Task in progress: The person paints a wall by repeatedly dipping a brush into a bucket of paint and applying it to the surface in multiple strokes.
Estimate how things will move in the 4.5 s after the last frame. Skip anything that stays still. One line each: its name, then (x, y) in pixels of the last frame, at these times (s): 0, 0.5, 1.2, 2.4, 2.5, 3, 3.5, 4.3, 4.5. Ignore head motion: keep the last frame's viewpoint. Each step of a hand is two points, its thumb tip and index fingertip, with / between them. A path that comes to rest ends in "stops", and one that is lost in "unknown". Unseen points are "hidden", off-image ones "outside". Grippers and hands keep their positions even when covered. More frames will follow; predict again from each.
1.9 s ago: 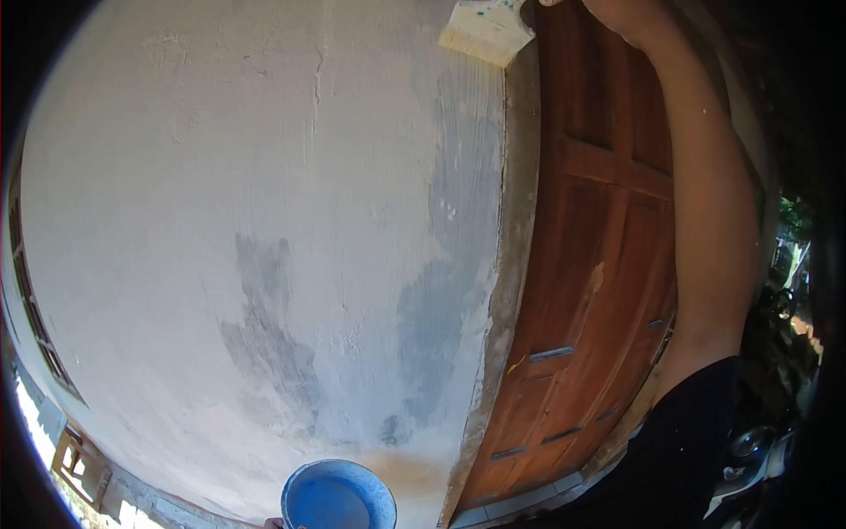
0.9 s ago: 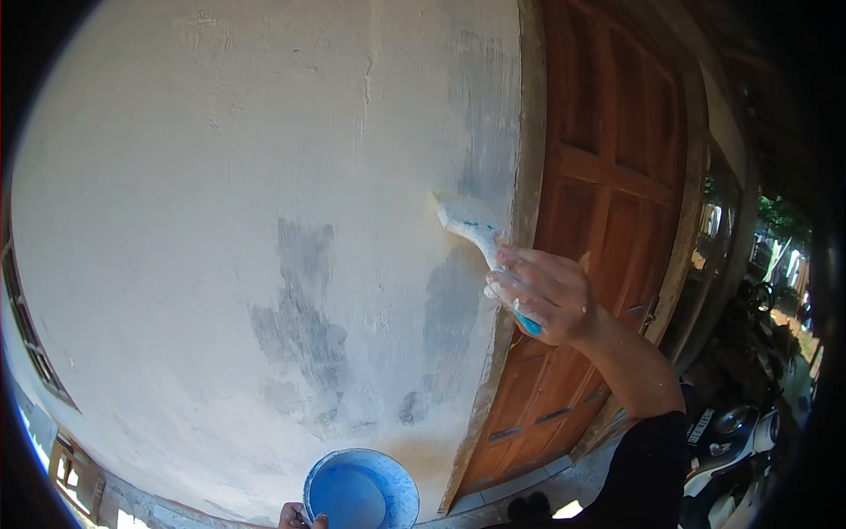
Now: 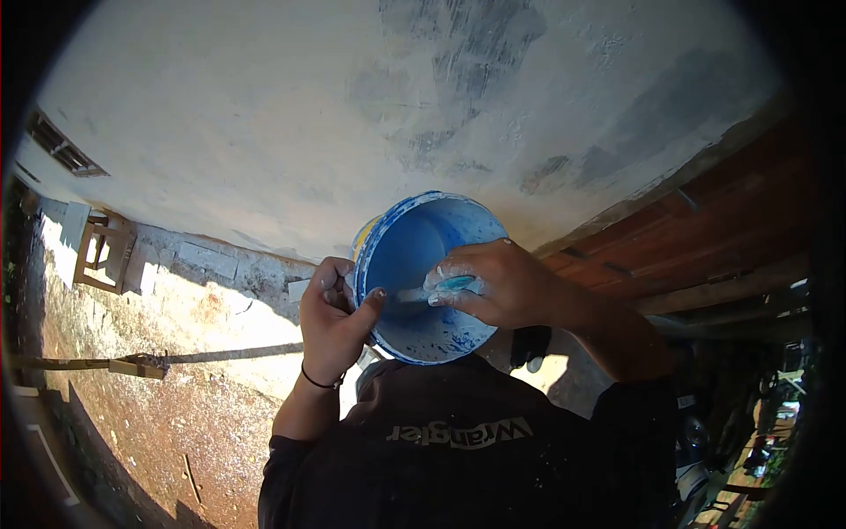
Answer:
paint brush with teal handle: (418, 295) (410, 280) (448, 228) hidden hidden hidden hidden (416, 331) (402, 326)
blue paint bucket: (428, 276) (421, 263) (432, 234) (441, 209) (437, 212) (409, 247) (383, 278) (412, 304) (409, 305)
left hand: (379, 291)/(363, 272) (372, 278)/(354, 259) (382, 243)/(365, 233) (375, 238)/(361, 240) (369, 246)/(354, 246) unknown
right hand: (446, 303)/(434, 278) (430, 287)/(422, 264) (460, 243)/(459, 218) unknown

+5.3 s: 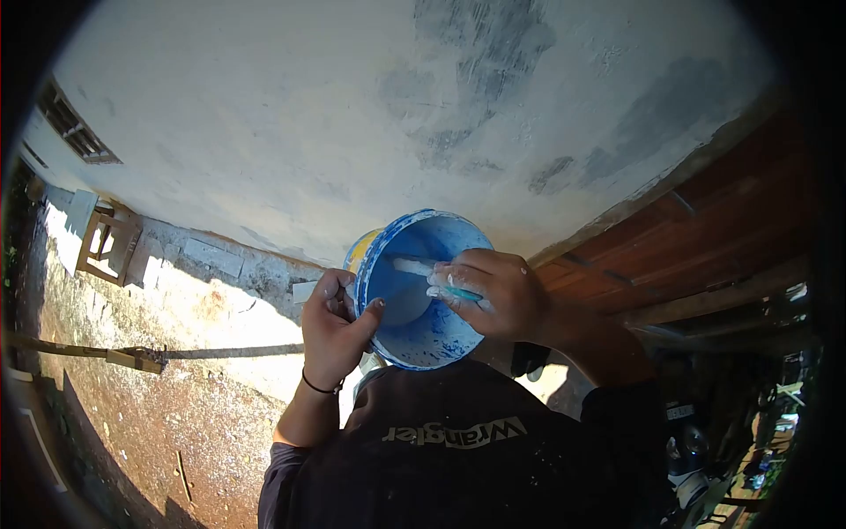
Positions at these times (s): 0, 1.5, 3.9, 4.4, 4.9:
paint brush with teal handle: (431, 271) hidden (746, 223) (424, 392) (338, 354)
blue paint bucket: (422, 288) hidden (410, 293) (370, 325) (341, 338)

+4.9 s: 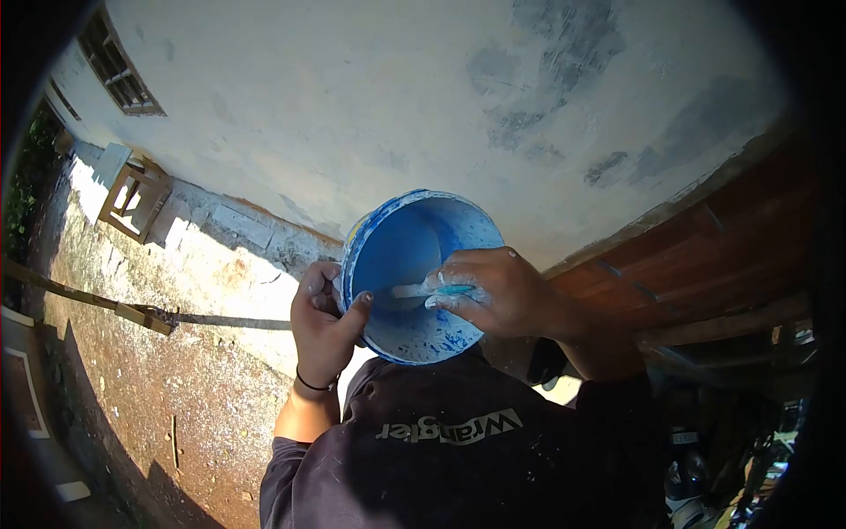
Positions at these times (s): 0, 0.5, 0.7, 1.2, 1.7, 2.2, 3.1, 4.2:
paint brush with teal handle: (420, 290) (415, 268) (408, 274) (404, 264) (473, 235) (437, 222) (392, 219) (386, 182)
blue paint bucket: (422, 276) (405, 273) (396, 274) (389, 264) (373, 224) (333, 206) (278, 196) (274, 175)
left hand: (366, 295)/(346, 272) (361, 290)/(344, 274) (354, 290)/(339, 279) (348, 281)/(334, 274) (340, 244)/(330, 250) (300, 209)/(295, 208) (245, 188)/(254, 180) (257, 152)/(265, 149)
right hand: (443, 307)/(431, 282) (434, 283)/(427, 257) (429, 288)/(425, 263) (425, 255)/(428, 247) (517, 251)/(504, 246) (473, 257)/(467, 248) (396, 252)/(394, 248) (379, 212)/(386, 211)

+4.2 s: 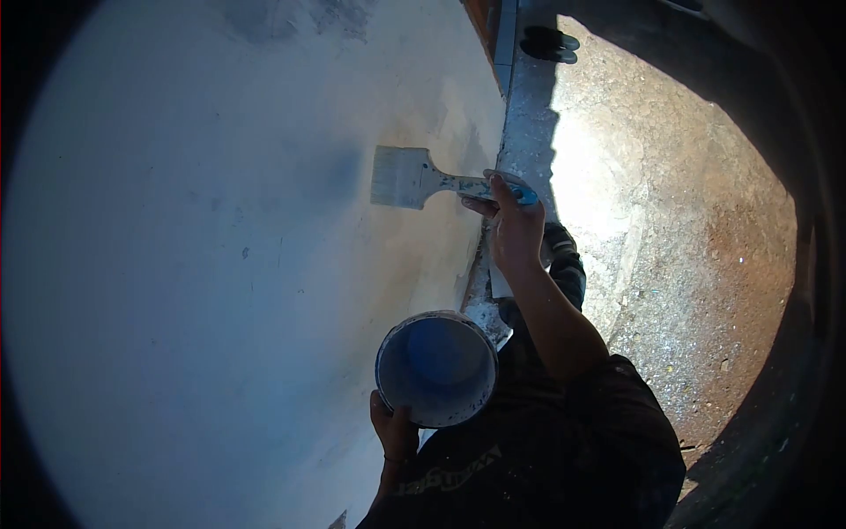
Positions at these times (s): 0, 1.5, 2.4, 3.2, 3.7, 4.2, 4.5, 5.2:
paint brush with teal handle: (442, 181) (403, 438) (405, 415) (420, 397) (453, 238) (448, 233) (423, 248) (418, 235)
blue paint bucket: (436, 369) (390, 429) (393, 413) (407, 395) (411, 408) (422, 403) stops
left hand: (406, 404)/(398, 392) (378, 452)/(362, 444) (384, 439)/(372, 436) (395, 429)/(384, 429) (397, 449)/(383, 436) (405, 443)/(393, 432) stops
right hand: (493, 180)/(486, 175) (427, 447)/(410, 433) (414, 405)/(418, 391) (449, 379)/(449, 371) (507, 235)/(495, 230) (483, 238)/(474, 235) (465, 249)/(458, 243) (467, 227)/(454, 223)

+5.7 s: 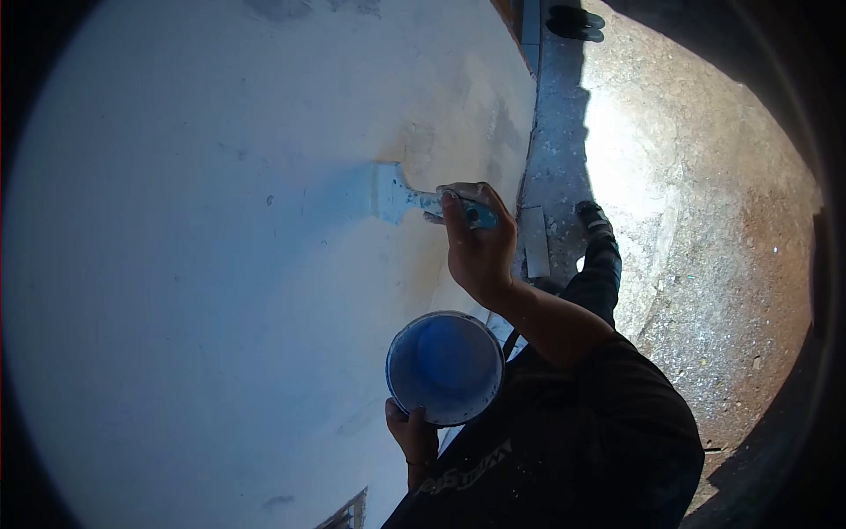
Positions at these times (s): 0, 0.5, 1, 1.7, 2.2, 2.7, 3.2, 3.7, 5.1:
paint brush with teal handle: (415, 200) (423, 313) (394, 419) (382, 408) (432, 385) (455, 342) (386, 253) (324, 296) (386, 216)
blue paint bucket: (444, 368) (432, 360) (395, 399) (401, 406) (443, 379) (437, 367) (405, 396) (403, 401) (427, 405)
left hand: (420, 408)/(410, 397) (410, 396)/(400, 394) (388, 422)/(373, 414) (398, 429)/(384, 424) (437, 415)/(424, 417) (423, 406)/(413, 409) (384, 427)/(376, 428) (378, 430)/(370, 425) (404, 437)/(393, 436)
right hand: (447, 198)/(447, 194) (495, 285)/(481, 263) (411, 429)/(399, 411) (385, 413)/(379, 390) (447, 394)/(439, 379) (492, 322)/(494, 312) (449, 248)/(448, 238) (371, 300)/(376, 287) (446, 202)/(444, 193)

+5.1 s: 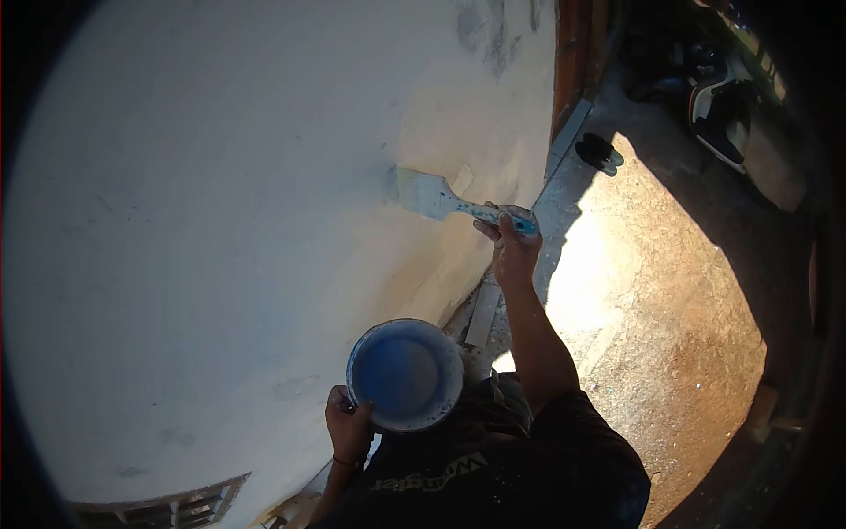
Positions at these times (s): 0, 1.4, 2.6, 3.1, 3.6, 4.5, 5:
paint brush with teal handle: (456, 204) (444, 184) (514, 159) (427, 290) (420, 288) (424, 293) (423, 306)
blue paint bucket: (404, 374) (408, 353) (418, 325) (417, 294) (411, 290) (409, 306) (415, 308)
left hand: (370, 400)/(358, 397) (376, 384)/(364, 378) (383, 357)/(369, 350) (383, 324)/(366, 313) (384, 327)/(364, 315) (392, 337)/(374, 330) (396, 339)/(378, 333)
right hand: (503, 214)/(503, 208) (483, 197)/(486, 190) (568, 159)/(570, 152) (437, 279)/(441, 272) (422, 307)/(429, 290) (436, 280)/(446, 284) (426, 314)/(433, 312)

